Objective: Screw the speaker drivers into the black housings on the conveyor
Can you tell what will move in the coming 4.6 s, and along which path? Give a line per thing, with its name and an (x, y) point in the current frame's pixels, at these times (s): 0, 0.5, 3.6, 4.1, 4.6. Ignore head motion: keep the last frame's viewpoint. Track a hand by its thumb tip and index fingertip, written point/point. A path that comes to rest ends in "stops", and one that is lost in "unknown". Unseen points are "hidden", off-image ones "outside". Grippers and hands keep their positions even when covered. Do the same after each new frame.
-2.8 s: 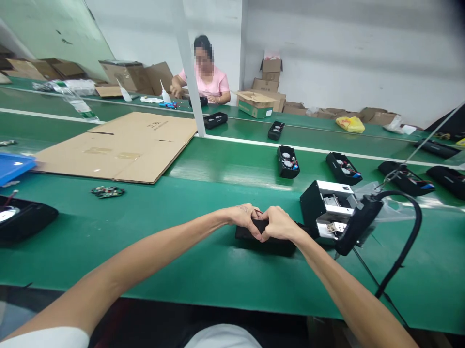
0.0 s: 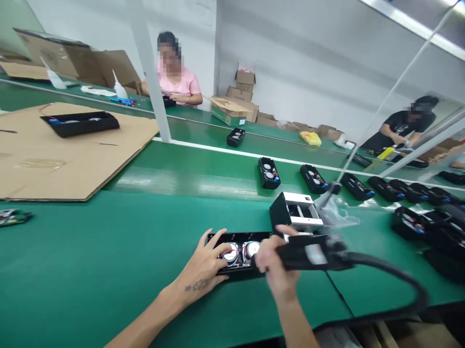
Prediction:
black electric screwdriver: (305, 253) (343, 226) hidden hidden (318, 236)
black speaker housing with two drivers: (241, 253) (241, 253) (225, 165) stops
black speaker housing with two drivers: outside outside outside outside (207, 255)
left hand: (228, 275)/(229, 269) (250, 285)/(245, 263) (185, 218)/(188, 216) outside (185, 250)/(192, 246)
right hand: (269, 244)/(279, 228) (315, 221)/(325, 217) unknown

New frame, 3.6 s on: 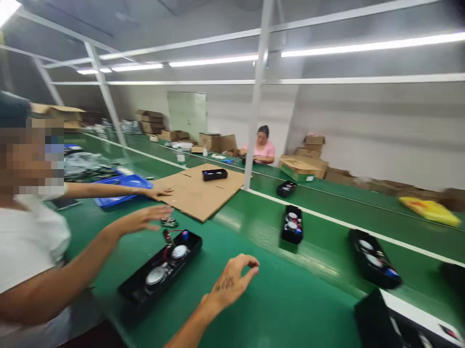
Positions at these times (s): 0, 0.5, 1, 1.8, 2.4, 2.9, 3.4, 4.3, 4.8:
black speaker housing with two drivers: (163, 268) (161, 271) (272, 322) outside outside outside outside outside outside
left hand: (256, 266)/(258, 265) (148, 258)/(146, 257) (248, 302)/(252, 301) outside outside outside (292, 345)/outside outside outside

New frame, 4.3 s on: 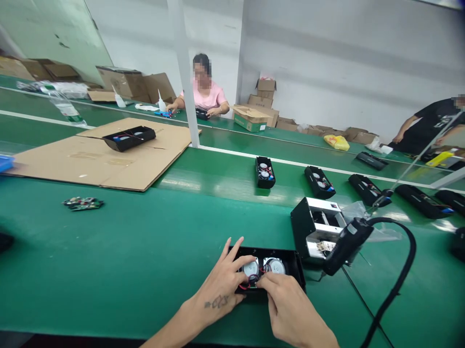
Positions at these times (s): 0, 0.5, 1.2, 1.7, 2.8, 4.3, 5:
black electric screwdriver: (347, 246) (347, 246) (347, 246) (347, 246) (347, 246) (370, 255) (384, 255)
black speaker housing with two drivers: (265, 271) (266, 269) (262, 258) (263, 256) (262, 256) (267, 270) (272, 269)
left hand: (239, 293)/(246, 288) (244, 292)/(248, 290) (249, 271)/(254, 247) (249, 274)/(253, 248) (252, 272)/(248, 253) (246, 291)/(243, 287) (250, 291)/(247, 284)
right hand: (273, 297)/(255, 293) (267, 295)/(248, 288) (259, 267)/(255, 259) (256, 270)/(251, 257) (252, 269)/(253, 259) (344, 245)/(355, 248) (341, 246)/(354, 233)

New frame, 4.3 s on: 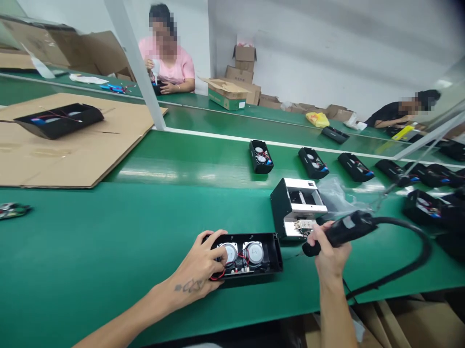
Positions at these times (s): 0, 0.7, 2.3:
black electric screwdriver: (340, 233) (354, 240) (270, 258)
left hand: (223, 281)/(219, 278) (227, 281)/(223, 275) (230, 275)/(231, 273)
right hand: (318, 225)/(327, 225) (312, 230)/(326, 215) (236, 258)/(246, 240)

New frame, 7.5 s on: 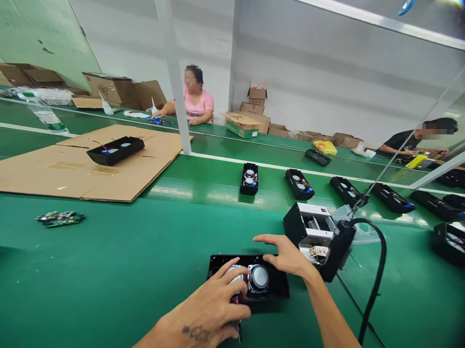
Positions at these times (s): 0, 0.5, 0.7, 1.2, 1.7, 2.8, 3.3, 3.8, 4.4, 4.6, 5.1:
black electric screwdriver: (338, 249) (338, 249) (338, 249) (338, 249) (338, 249) (338, 249) (346, 259) (381, 246) (340, 274) (338, 273) (342, 276)
left hand: (241, 345)/(253, 327) (248, 266)/(251, 270) (226, 267)/(235, 277) (231, 310)/(234, 293) (232, 310)/(234, 293) (236, 299)/(231, 284) (235, 307)/(227, 302) (240, 302)/(234, 293) stops
right hand: (266, 259)/(252, 242) (255, 267)/(253, 257) (247, 289)/(236, 287) (252, 298)/(236, 305) (251, 304)/(232, 296) (249, 280)/(237, 265) (322, 252)/(335, 250) (346, 231)/(357, 235) (300, 263)/(309, 252) (296, 263)/(305, 254) unknown

